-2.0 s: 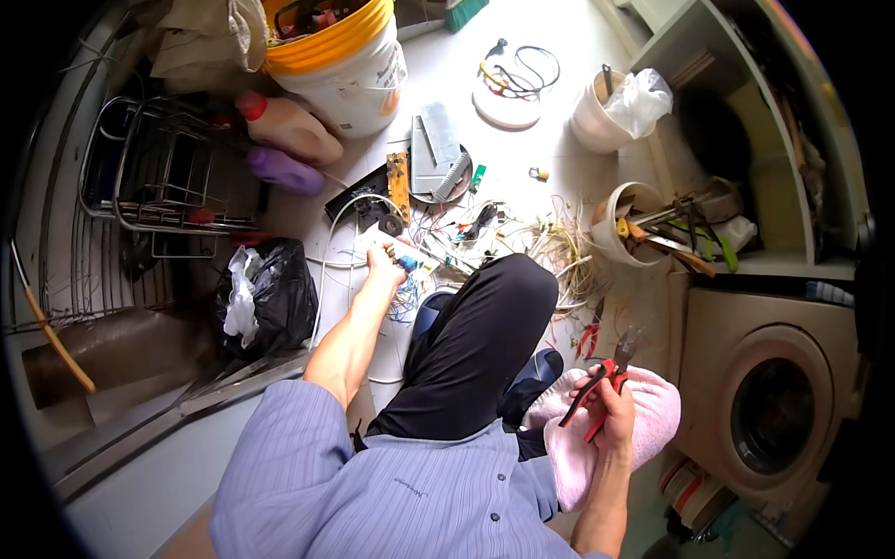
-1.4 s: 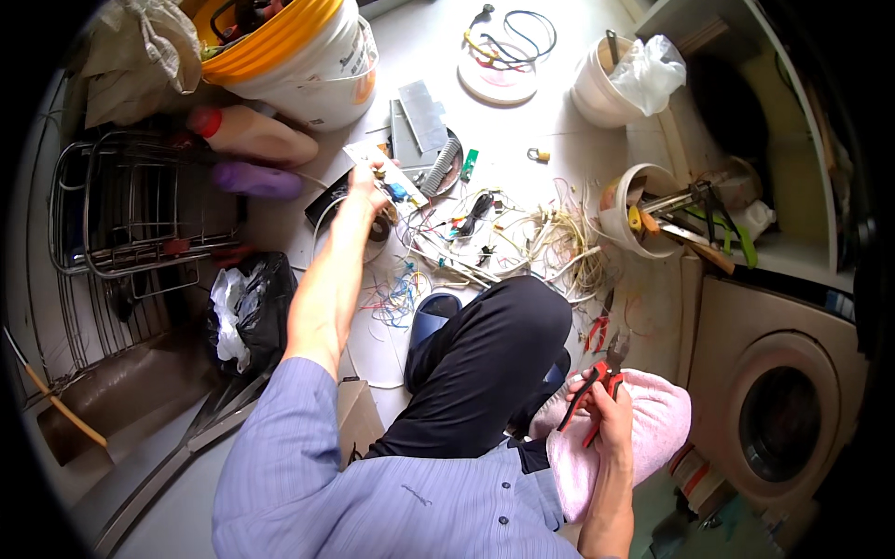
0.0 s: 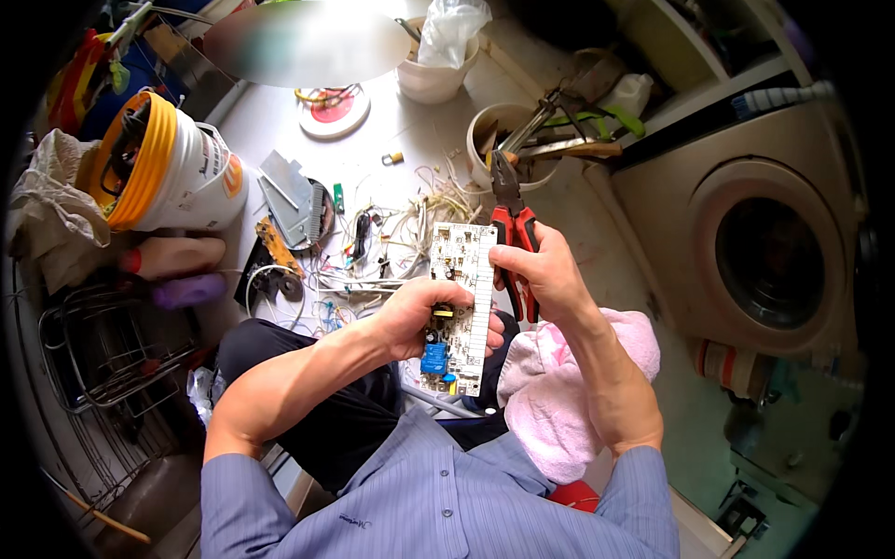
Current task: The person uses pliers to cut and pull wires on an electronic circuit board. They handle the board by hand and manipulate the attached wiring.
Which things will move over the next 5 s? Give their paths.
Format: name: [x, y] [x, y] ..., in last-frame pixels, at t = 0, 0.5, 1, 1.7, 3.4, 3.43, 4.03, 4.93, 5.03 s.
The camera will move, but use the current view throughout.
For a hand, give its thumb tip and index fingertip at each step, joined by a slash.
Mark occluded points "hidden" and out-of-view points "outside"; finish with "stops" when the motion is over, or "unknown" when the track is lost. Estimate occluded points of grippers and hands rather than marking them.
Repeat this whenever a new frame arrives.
white circuit board: [457, 307] [456, 308] [456, 309] [456, 309] [451, 285] [451, 284] [455, 278] [447, 253] [441, 255]
small yellow and black transformer: [443, 312] [441, 309] [445, 313] [445, 317] [443, 278] [442, 277] [442, 263] [442, 240] [437, 239]
left hand: [466, 295]/[491, 293] [467, 294]/[487, 300] [466, 303]/[483, 298] [464, 307]/[482, 293] [454, 236]/[483, 266] [454, 236]/[483, 266] [461, 254]/[477, 255] [441, 264]/[477, 251] [435, 260]/[472, 248]
right hand: [492, 250]/[494, 244] [487, 246]/[486, 236] [478, 248]/[485, 243] [478, 261]/[486, 241] [495, 239]/[496, 230] [496, 239]/[497, 230] [503, 231]/[502, 223] [509, 231]/[510, 226] [496, 246]/[496, 241]

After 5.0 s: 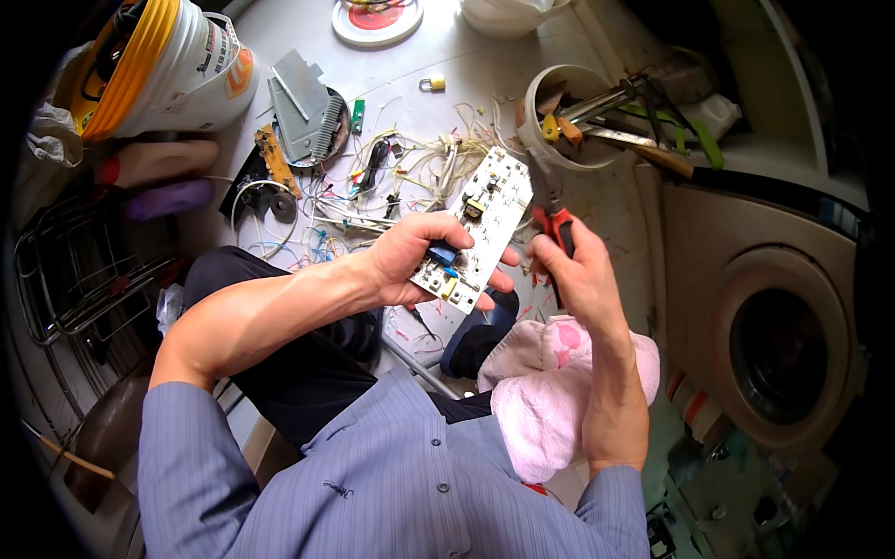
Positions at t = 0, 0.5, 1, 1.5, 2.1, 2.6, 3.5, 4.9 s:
white circuit board: [473, 229] [478, 220] [474, 225] [469, 219] [465, 225] [459, 182] [457, 177] [454, 207]
large red and black pliers: [551, 221] [533, 208] [517, 210] [540, 202] [534, 205] [598, 194] [509, 234] [503, 260]
small yellow and black transformer: [473, 210] [477, 216] [474, 225] [466, 206] [463, 208] [451, 167] [457, 182] [451, 204]
left hand: [466, 239]/[509, 228] [483, 264]/[509, 229] [483, 274]/[503, 235] [447, 178]/[511, 222] [447, 183]/[504, 228] [436, 150]/[494, 182] [447, 168]/[466, 203] [441, 178]/[476, 224]
right hand: [537, 235]/[535, 226] [500, 228]/[507, 218] [490, 232]/[500, 223] [511, 225]/[513, 211] [508, 228]/[511, 214] [556, 217]/[547, 192] [520, 257]/[518, 238] [504, 278]/[509, 266]

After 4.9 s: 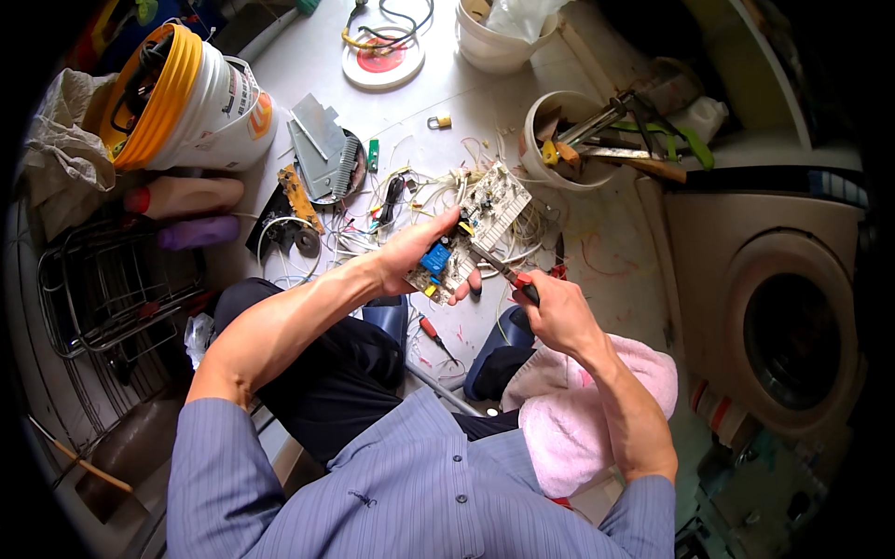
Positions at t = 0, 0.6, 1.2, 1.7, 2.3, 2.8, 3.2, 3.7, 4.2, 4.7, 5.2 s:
white circuit board: [468, 232] [470, 248] [477, 236] [473, 220] [470, 213] [472, 210] [470, 217] [467, 220] [470, 208] stops
large red and black pliers: [517, 279] [526, 280] [535, 277] [538, 262] [537, 258] [539, 255] [538, 257] [535, 259] [582, 222] [544, 227] [540, 250]
small yellow and black transformer: [466, 229] [466, 235] [472, 225] [463, 206] [462, 200] [466, 197] [466, 201] [465, 201] [465, 194] [471, 202] [470, 211]
left hand: [455, 207]/[490, 247] [454, 216]/[490, 251] [459, 203]/[505, 238] [447, 185]/[503, 218] [446, 179]/[500, 215] [448, 176]/[503, 213] [449, 181]/[504, 211] [448, 185]/[501, 215] [445, 177]/[504, 207] [458, 198]/[502, 226] [488, 244]/[493, 250]
right hand: [519, 296]/[523, 284] [533, 304]/[537, 293] [536, 302]/[536, 301] [533, 284]/[531, 285] [533, 282]/[529, 282] [533, 280]/[530, 272] [531, 281]/[529, 272] [531, 283]/[531, 272] [554, 257]/[543, 239] [550, 256]/[548, 231] [550, 272]/[514, 261]

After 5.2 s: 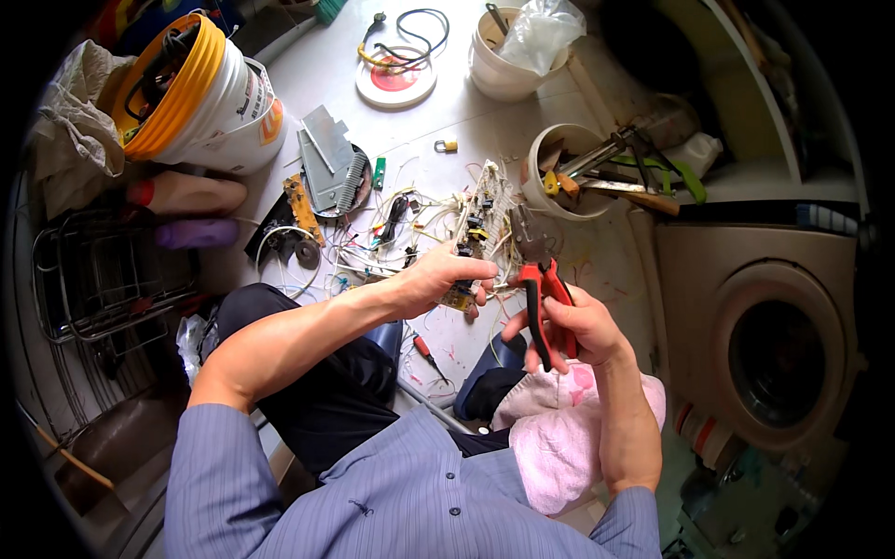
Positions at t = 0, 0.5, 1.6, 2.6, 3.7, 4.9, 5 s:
white circuit board: [477, 236] [477, 237] [486, 248] [487, 229] [478, 242] [461, 211] [463, 211]
large red and black pliers: [540, 275] [544, 254] [528, 275] [519, 280] [526, 282] [521, 346] [521, 346]
small yellow and black transformer: [475, 235] [475, 233] [483, 251] [480, 239] [515, 237] [492, 318] [492, 315]
left hand: [492, 268]/[495, 273] [491, 273]/[504, 258] [483, 307]/[498, 294] [476, 288]/[483, 270] [467, 259]/[500, 268] [477, 217]/[489, 244] [478, 220]/[490, 247]
right hand: [549, 296]/[515, 284] [565, 288]/[561, 231] [543, 296]/[541, 253] [521, 317]/[516, 278] [533, 322]/[493, 295] [522, 370]/[524, 375] [522, 370]/[524, 374]

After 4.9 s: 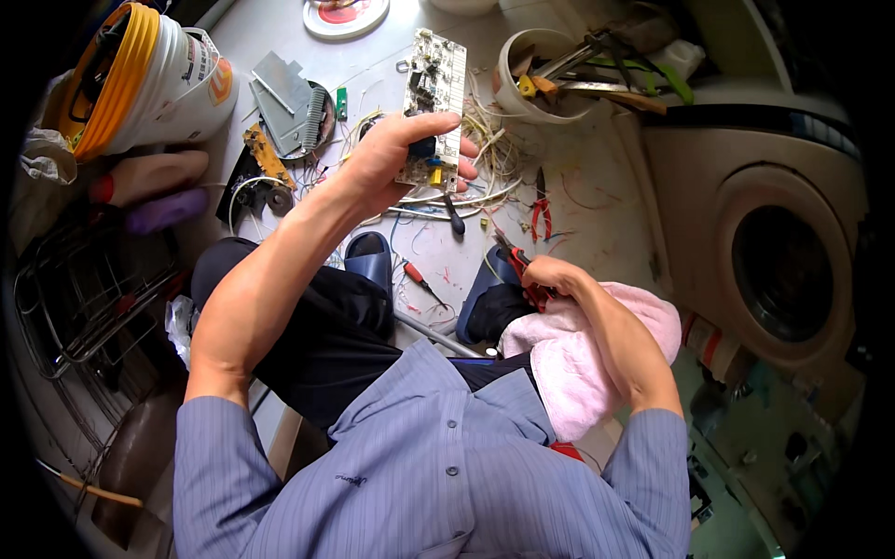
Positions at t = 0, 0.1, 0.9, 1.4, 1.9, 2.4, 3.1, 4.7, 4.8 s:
white circuit board: [432, 112] [434, 112] [527, 148] [533, 145] [536, 152] [525, 157] [524, 157] [466, 148] [466, 148]
large red and black pliers: [517, 260] [517, 259] [604, 109] [603, 117] [603, 121] [586, 122] [582, 121] [522, 165] [522, 165]
left hand: [451, 114]/[469, 144] [452, 117]/[470, 148] [541, 191]/[551, 179] [518, 141]/[530, 148] [520, 164]/[535, 153] [516, 174]/[529, 161] [514, 186]/[524, 161] [479, 185]/[473, 141] [480, 185]/[473, 143]
right hand: [522, 285]/[525, 290] [521, 284]/[525, 288] [568, 130]/[557, 119] [566, 139]/[569, 129] [571, 145]/[573, 136] [563, 151]/[559, 143] [558, 151]/[555, 143] [553, 191]/[541, 157] [554, 190]/[542, 155]

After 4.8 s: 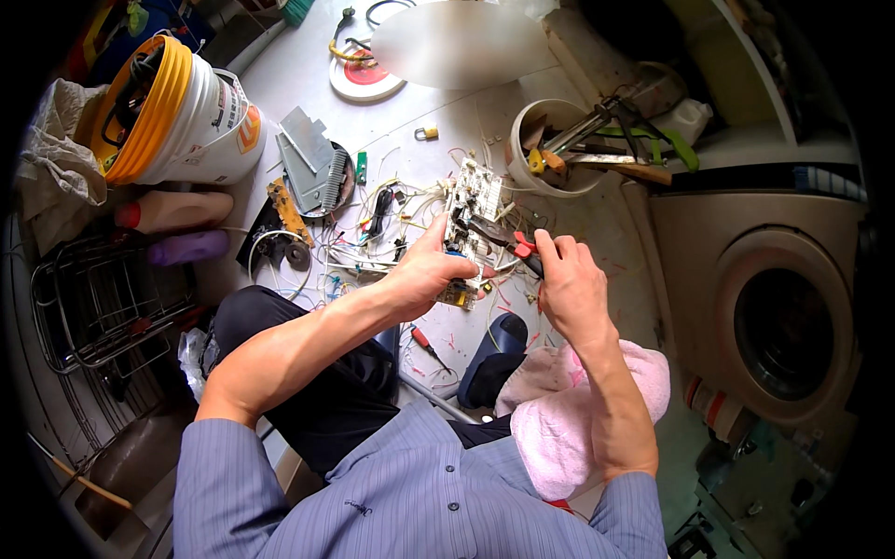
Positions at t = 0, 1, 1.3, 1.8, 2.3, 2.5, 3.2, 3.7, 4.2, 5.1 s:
white circuit board: [470, 232] [464, 241] [464, 246] [480, 239] [482, 235] [479, 236] [477, 244] [464, 250] [483, 243] [498, 242]
large red and black pliers: [523, 247] [498, 275] [510, 271] [532, 275] [528, 278] [530, 277] [530, 259] [511, 269] [524, 280] [526, 293]
left hand: [480, 269]/[477, 226] [451, 292]/[460, 252] [464, 281]/[477, 230] [476, 274]/[496, 219] [480, 272]/[493, 219] [480, 269]/[491, 219] [483, 279]/[496, 233] [457, 287]/[464, 240] [475, 286]/[492, 231] [482, 296]/[492, 239]
right hand: [552, 271]/[542, 237] [521, 291]/[516, 272] [515, 292]/[515, 288] [537, 302]/[527, 296] [531, 299]/[513, 295] [534, 301]/[518, 297] [559, 280]/[546, 243] [540, 282]/[528, 252] [523, 309]/[505, 294] [535, 319]/[522, 324]

